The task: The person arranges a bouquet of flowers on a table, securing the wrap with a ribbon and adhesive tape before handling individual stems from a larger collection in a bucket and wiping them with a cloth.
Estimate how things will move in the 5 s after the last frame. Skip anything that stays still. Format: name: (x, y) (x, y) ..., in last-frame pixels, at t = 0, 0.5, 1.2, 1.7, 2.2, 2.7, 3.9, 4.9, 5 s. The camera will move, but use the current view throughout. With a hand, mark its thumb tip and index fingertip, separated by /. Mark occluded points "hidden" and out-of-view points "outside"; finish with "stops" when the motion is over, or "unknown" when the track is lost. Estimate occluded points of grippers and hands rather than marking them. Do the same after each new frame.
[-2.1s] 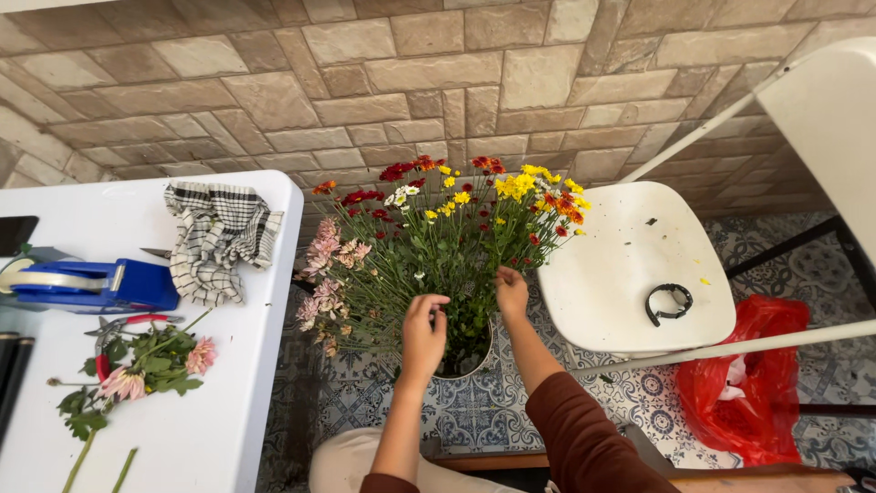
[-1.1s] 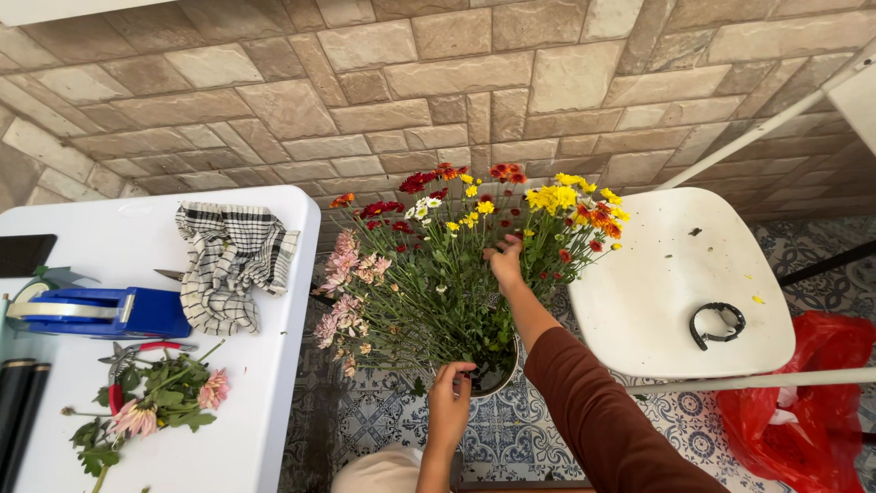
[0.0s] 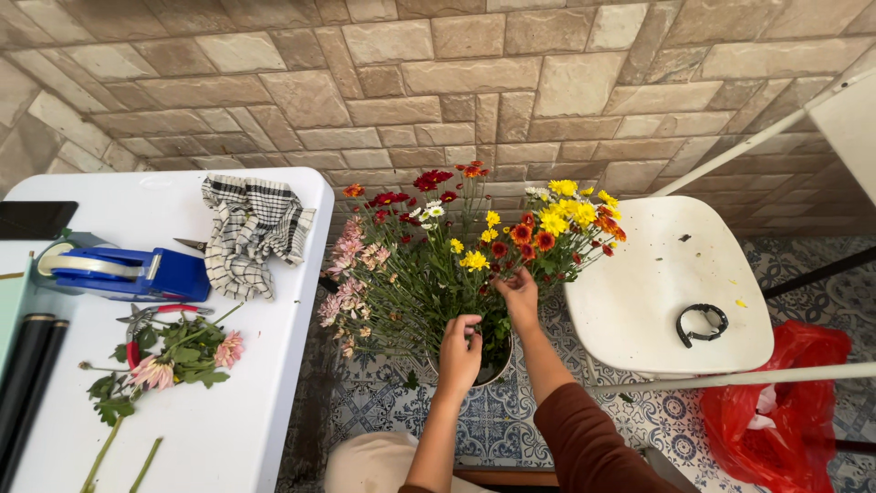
orange chrysanthemum stem: (513, 271) (495, 287) (514, 263) (515, 263) (522, 262) (485, 278) (463, 274) (533, 276) (530, 274)
left hand: (475, 334)/(481, 319) (482, 318)/(470, 291) (427, 307)/(436, 294) (391, 248)/(368, 230) (420, 280)/(424, 272) (466, 290)/(466, 273) (456, 285)/(457, 277) (464, 288)/(457, 261) (468, 294)/(461, 265)
right hand: (488, 275)/(501, 272) (493, 300)/(497, 282) (503, 279)/(509, 273) (502, 281)/(504, 277) (504, 281)/(508, 274) (483, 287)/(484, 281) (478, 302)/(482, 287) (529, 292)/(530, 292) (526, 290)/(525, 290)

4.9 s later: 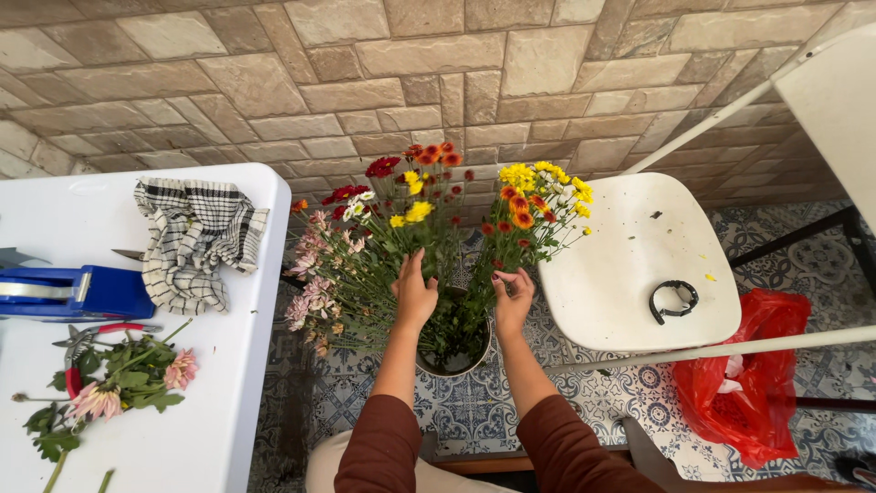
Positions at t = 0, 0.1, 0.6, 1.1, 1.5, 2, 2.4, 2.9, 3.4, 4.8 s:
orange chrysanthemum stem: (504, 260) (500, 259) (469, 218) (442, 210) (435, 188) (410, 219) (398, 198) (353, 188) (249, 172) (366, 174)
black and white checkered cloth: (194, 240) (194, 240) (194, 240) (194, 240) (194, 240) (194, 240) (194, 240) (203, 251) (472, 210) (421, 354)
left hand: (432, 278)/(423, 251) (436, 285)/(428, 255) (454, 292)/(462, 278) (453, 267)/(451, 246) (429, 255)/(420, 234) (402, 318)/(360, 267) (401, 290)/(397, 266) (346, 277)/(341, 252) (297, 243)/(294, 215) (390, 224)/(405, 209)
right hand: (500, 277)/(501, 277) (497, 276)/(496, 276) (480, 227)/(481, 220) (462, 247)/(460, 224) (429, 290)/(429, 260) (405, 259)/(410, 247) (267, 284)/(248, 275) (227, 262)/(226, 251) (545, 204)/(530, 180) (428, 329)/(447, 322)

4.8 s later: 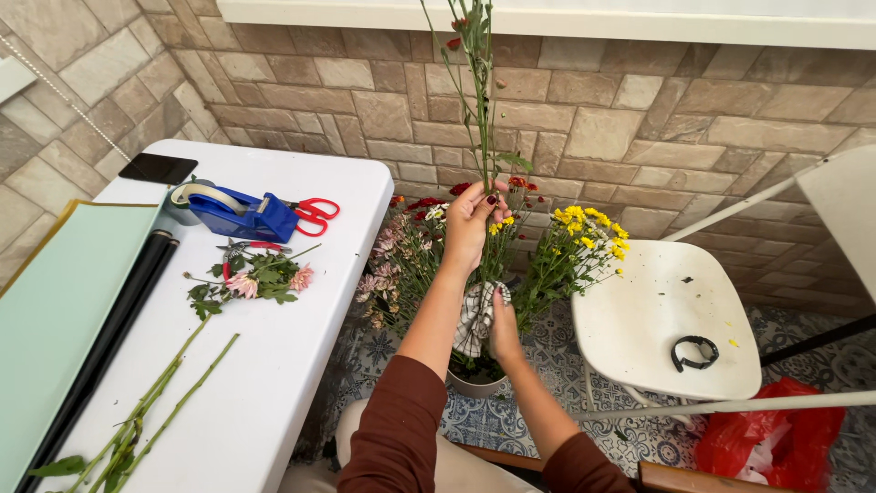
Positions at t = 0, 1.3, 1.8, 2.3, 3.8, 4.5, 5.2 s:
orange chrysanthemum stem: (487, 157) (482, 151) (494, 171) (484, 178) (227, 247) outside outside
black and white checkered cloth: (479, 315) (486, 348) hidden hidden (330, 220) stops
left hand: (493, 193)/(505, 185) (490, 210)/(500, 191) (495, 234)/(507, 219) (494, 242)/(505, 228) (312, 280)/(301, 257) outside outside
right hand: (496, 283)/(503, 298) (525, 329)/(522, 341) unknown

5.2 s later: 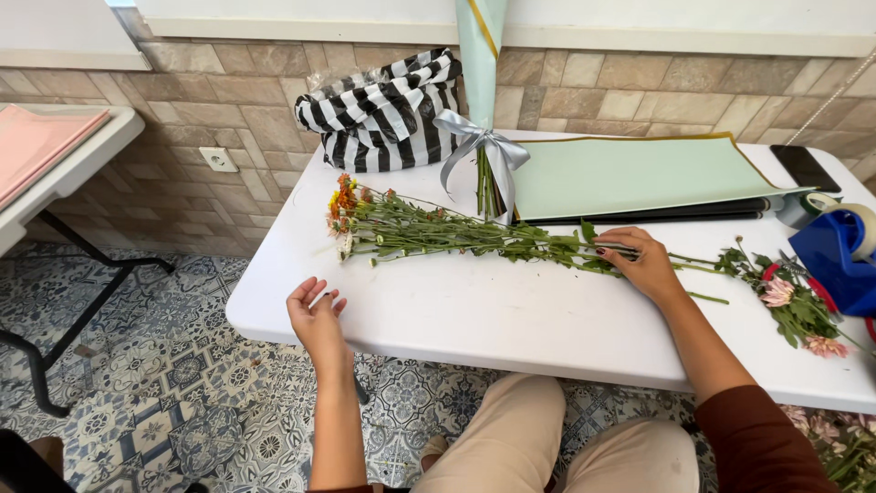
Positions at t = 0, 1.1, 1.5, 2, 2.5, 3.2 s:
orange chrysanthemum stem: (500, 238) (741, 275) stops
left hand: (331, 296)/(313, 281) outside outside outside outside/(779, 458) outside/(778, 449)
right hand: (602, 252)/(596, 241) outside outside outside outside outside

